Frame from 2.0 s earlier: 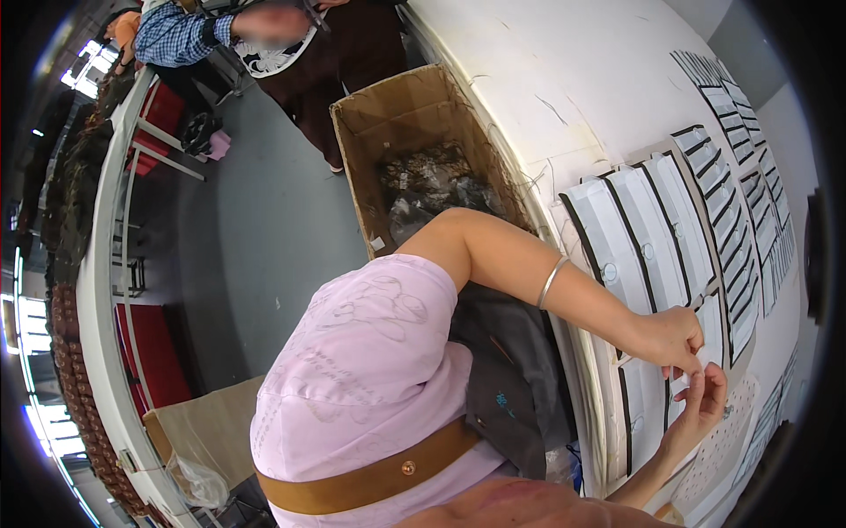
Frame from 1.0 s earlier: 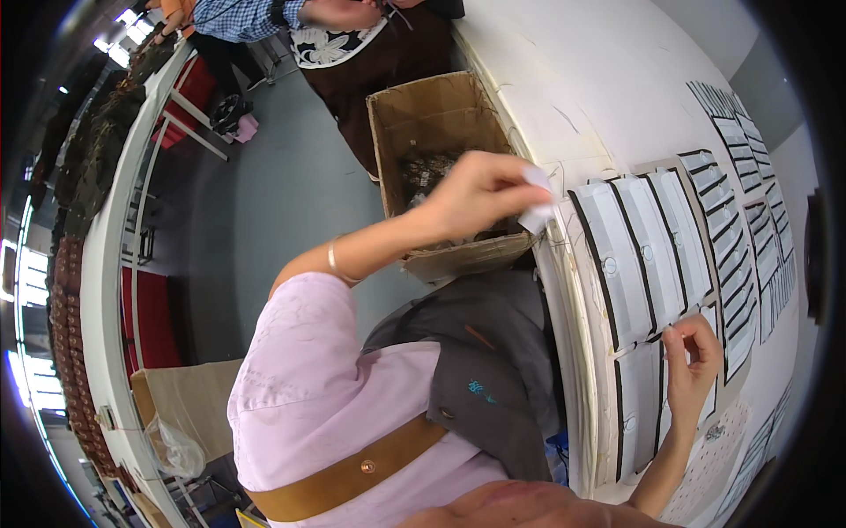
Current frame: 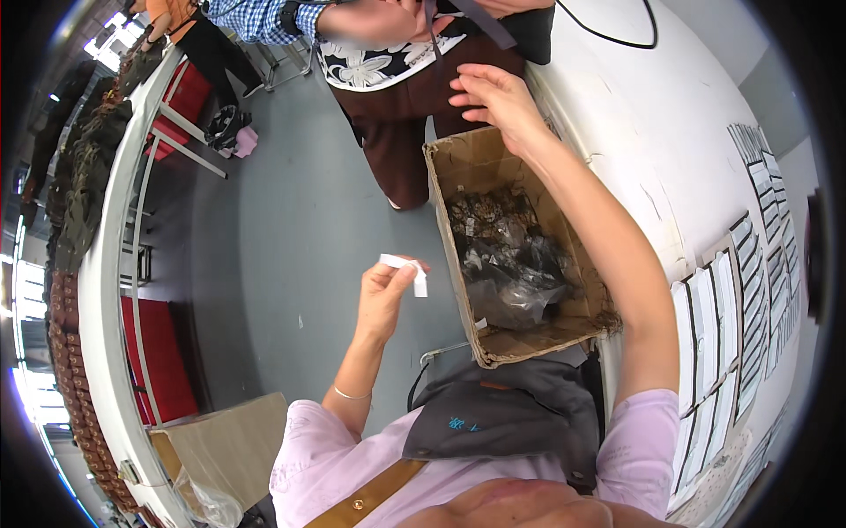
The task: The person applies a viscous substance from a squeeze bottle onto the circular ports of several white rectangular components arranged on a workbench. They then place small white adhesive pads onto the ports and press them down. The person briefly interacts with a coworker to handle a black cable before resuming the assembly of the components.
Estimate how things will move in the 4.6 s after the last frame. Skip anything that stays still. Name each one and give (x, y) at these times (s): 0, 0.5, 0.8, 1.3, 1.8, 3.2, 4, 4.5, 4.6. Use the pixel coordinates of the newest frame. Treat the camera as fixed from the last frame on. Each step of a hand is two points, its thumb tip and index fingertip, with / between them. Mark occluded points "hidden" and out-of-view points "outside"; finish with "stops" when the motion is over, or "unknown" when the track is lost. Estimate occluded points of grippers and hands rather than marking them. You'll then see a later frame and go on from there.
white adhesive paper strip: (407, 268) (398, 258) (416, 266) (521, 258) (607, 232) hidden hidden hidden hidden
left hand: (410, 268)/(419, 268) (400, 256)/(409, 258) (417, 262)/(424, 267) (524, 257)/(524, 255) (606, 237)/(598, 238) (621, 159)/(615, 154) (473, 61)/(470, 52) (537, 93)/(529, 87) (515, 71)/(501, 64)
right hand: (461, 77)/(457, 74) (458, 34)/(466, 36) (460, 29)/(471, 13) (528, 254)/(530, 238) (611, 218)/(613, 220) (626, 149)/(629, 151) (474, 68)/(469, 47) (616, 173)/(627, 172) (653, 199)/(661, 200)

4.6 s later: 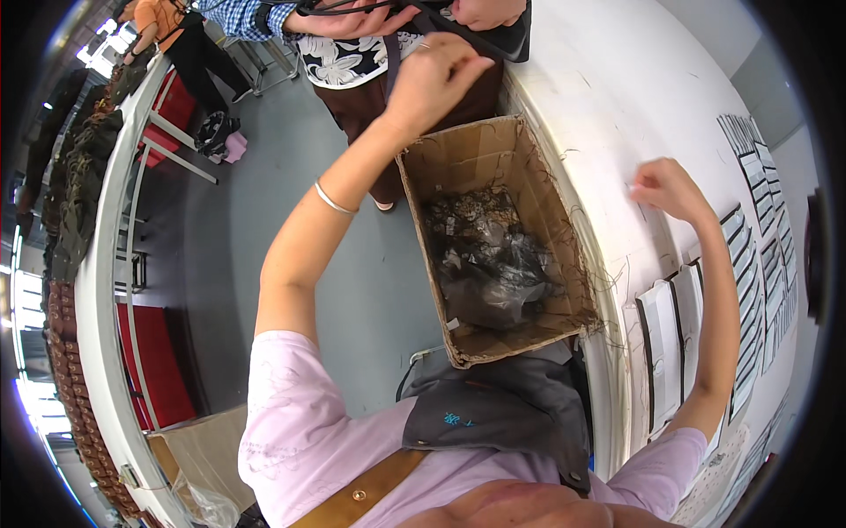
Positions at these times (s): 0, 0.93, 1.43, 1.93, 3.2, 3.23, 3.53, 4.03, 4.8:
left hand: (485, 69)/(471, 63) (448, 27)/(428, 11) (425, 31)/(398, 20) (414, 46)/(397, 25) (394, 41)/(383, 33) (396, 43)/(385, 36) (390, 42)/(381, 30) (358, 54)/(362, 42) (378, 40)/(374, 29)
right hand: (637, 196)/(645, 197) (501, 32)/(501, 22) (472, 36)/(466, 30) (453, 29)/(444, 11) (443, 42)/(449, 27) (444, 41)/(448, 29) (444, 29)/(435, 20) (462, 26)/(467, 26) (465, 17)/(472, 11)

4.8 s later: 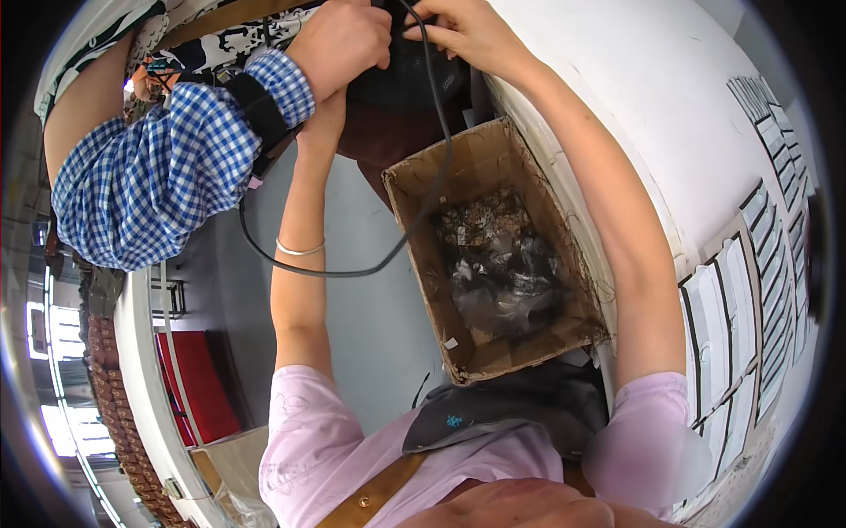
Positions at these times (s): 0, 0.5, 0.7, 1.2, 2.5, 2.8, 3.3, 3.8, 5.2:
left hand: (350, 67)/(344, 57) (344, 86)/(338, 77) (337, 84)/(330, 76) (342, 77)/(330, 68) (365, 70)/(351, 62) (370, 62)/(361, 47) (392, 66)/(373, 56) (384, 47)/(375, 38) (397, 63)/(375, 53)
right hand: (422, 29)/(429, 20) (412, 28)/(413, 28) (425, 26)/(426, 25) (444, 11)/(438, 8) (416, 70)/(400, 54) (400, 64)/(392, 33) (392, 21)/(395, 15) (393, 55)/(388, 24) (389, 43)/(387, 37)

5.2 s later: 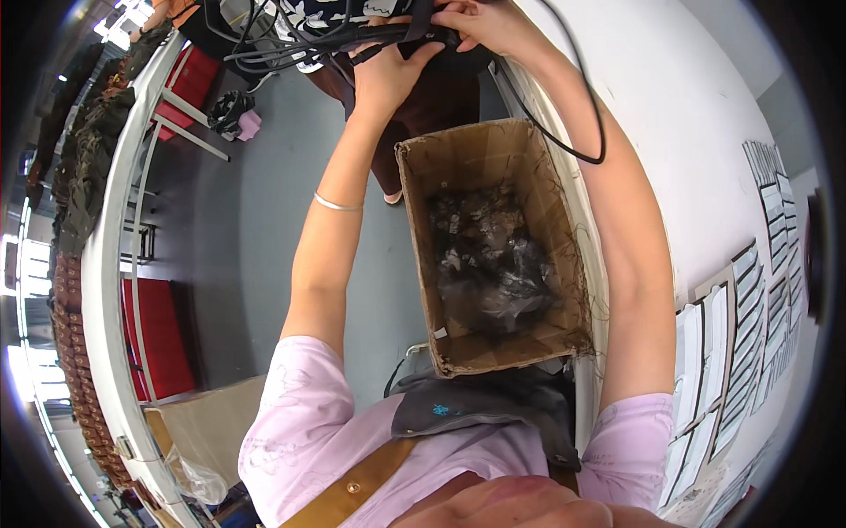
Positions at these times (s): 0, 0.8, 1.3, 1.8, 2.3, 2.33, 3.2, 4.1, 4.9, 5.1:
left hand: (434, 38)/(414, 22) (420, 28)/(400, 15) (412, 43)/(397, 30) (444, 23)/(431, 16) (432, 45)/(414, 38) (430, 46)/(412, 39) (410, 52)/(394, 47) (410, 45)/(400, 42) (398, 61)/(394, 58) (396, 63)/(393, 62)
right hand: (432, 17)/(430, 10) (426, 4)/(435, 11) (416, 15)/(425, 21) outside/(452, 5) (445, 14)/(437, 15) (447, 18)/(439, 16) (407, 35)/(422, 14) outside (443, 1)/outside (442, 3)/outside

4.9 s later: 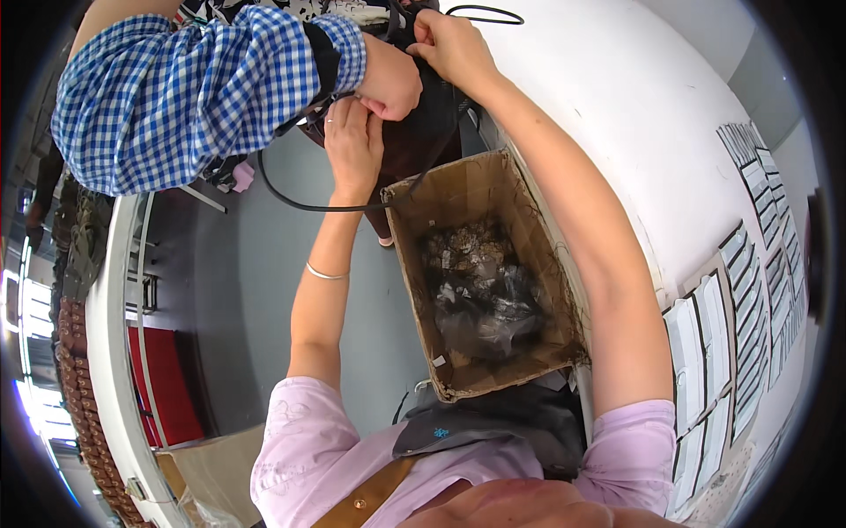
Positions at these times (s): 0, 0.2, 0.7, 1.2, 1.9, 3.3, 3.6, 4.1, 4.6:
left hand: (374, 113)/(370, 111) (372, 115)/(369, 114) (374, 124)/(361, 124) (371, 112)/(364, 112) (367, 118)/(361, 118) (343, 125)/(334, 124) (325, 116)/(317, 115) (319, 215)/(313, 207) (571, 314)/(565, 313)
right hand: (409, 49)/(426, 39) (408, 52)/(428, 40) (410, 49)/(430, 34) (412, 47)/(427, 32) (414, 46)/(428, 31) (485, 78)/(480, 72) (496, 113)/(493, 107) (560, 256)/(563, 251) (619, 509)/(627, 507)

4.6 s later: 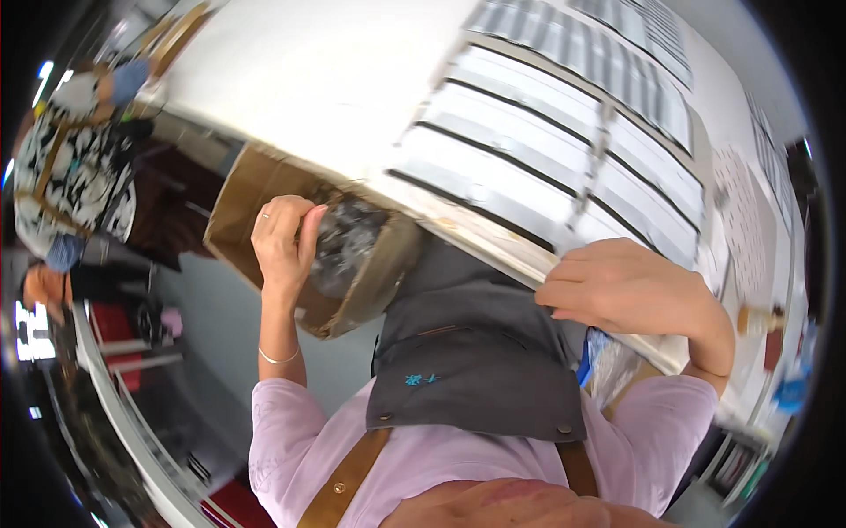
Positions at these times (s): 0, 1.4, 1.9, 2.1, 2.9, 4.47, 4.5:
small white adhesive strip: hidden hidden (714, 249) (715, 255) (640, 237) (420, 99) (422, 98)
left hand: (323, 204)/(313, 208) (501, 149)/(488, 143) (459, 131)/(444, 130) (562, 254)/(559, 249) (628, 233)/(623, 226) (411, 98)/(415, 95) (413, 97)/(417, 94)
right hand: (568, 312)/(575, 302) (689, 255)/(696, 245) (709, 263)/(710, 264) (716, 270)/(716, 268) (648, 246)/(649, 234) (457, 70)/(472, 74) (457, 70)/(472, 74)

